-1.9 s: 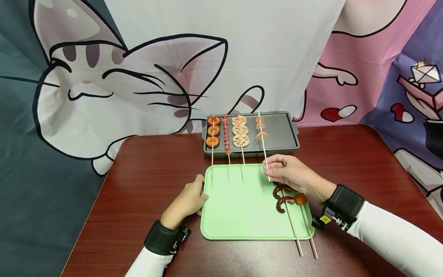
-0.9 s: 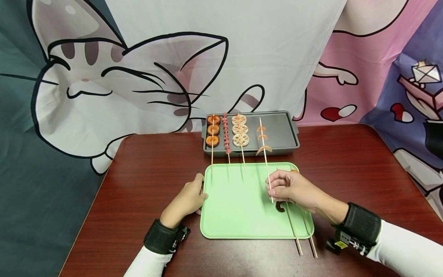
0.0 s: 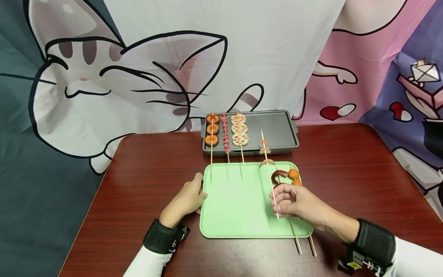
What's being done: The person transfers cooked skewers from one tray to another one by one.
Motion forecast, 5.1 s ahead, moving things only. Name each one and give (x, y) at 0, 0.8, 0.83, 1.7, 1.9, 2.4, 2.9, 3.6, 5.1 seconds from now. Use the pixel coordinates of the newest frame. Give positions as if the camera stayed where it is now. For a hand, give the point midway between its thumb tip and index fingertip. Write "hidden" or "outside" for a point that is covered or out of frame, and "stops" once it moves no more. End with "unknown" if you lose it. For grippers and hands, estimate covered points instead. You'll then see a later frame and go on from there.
shrimp skewer: (267, 162) (269, 178) (270, 178) (267, 191) (267, 191) stops
right hand: (267, 205) (270, 222) (270, 222) (271, 234) (271, 233) (271, 234) (272, 234) (271, 233) (292, 176)

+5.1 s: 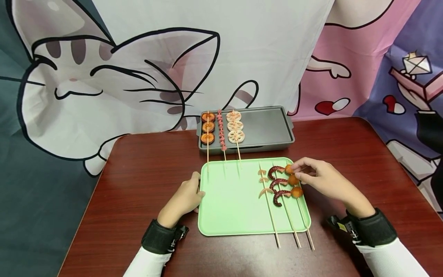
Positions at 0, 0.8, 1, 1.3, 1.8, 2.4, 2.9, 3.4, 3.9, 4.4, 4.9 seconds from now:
left hand: (200, 187) (201, 186) (200, 186) (200, 186) (200, 186) (198, 186) (196, 182) (181, 158) (202, 142) (224, 145) (232, 149)
right hand: (288, 172) (298, 190) (296, 192) stops

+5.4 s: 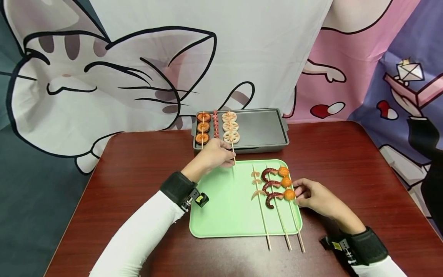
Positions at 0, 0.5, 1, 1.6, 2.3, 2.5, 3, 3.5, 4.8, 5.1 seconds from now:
lotus root skewer: (231, 137) (232, 136) (233, 136) (233, 137) (236, 136) (237, 139) (236, 150) (234, 165) (236, 194) (238, 197)
left hand: (229, 152) (232, 157) (233, 156) (233, 156) (236, 163) (237, 167) (236, 180) (231, 197) (235, 227) (236, 229)

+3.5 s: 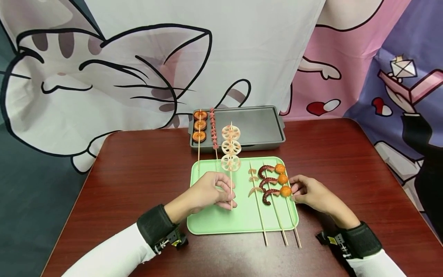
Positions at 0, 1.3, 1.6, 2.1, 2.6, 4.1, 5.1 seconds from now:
lotus root skewer: (230, 162) (233, 191) (235, 194) (237, 195) (239, 196) stops
left hand: (228, 194) (232, 224) (233, 226) (236, 225) (236, 227) (210, 174) (208, 149)

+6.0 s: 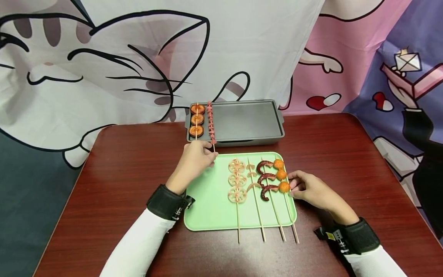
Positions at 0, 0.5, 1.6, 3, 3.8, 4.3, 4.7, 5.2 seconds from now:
red meat skewer: (212, 129) (212, 129) (216, 131) (218, 149) (217, 168) (221, 176) (220, 186) (220, 195)
left hand: (210, 149) (212, 154) (213, 153) (215, 178) (212, 200) (216, 209) (215, 218) (216, 228)

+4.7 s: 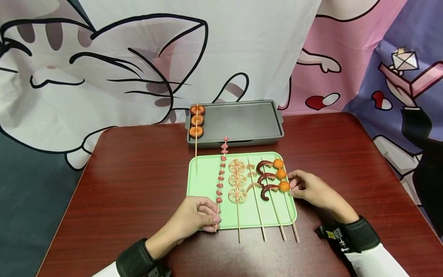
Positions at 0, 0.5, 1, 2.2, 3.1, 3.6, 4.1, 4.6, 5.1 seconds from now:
red meat skewer: (220, 185) (220, 195) (221, 199) stops
left hand: (215, 217) (216, 227) (217, 229) (217, 232) (213, 227) (212, 227) (213, 210) (193, 175) (173, 143)

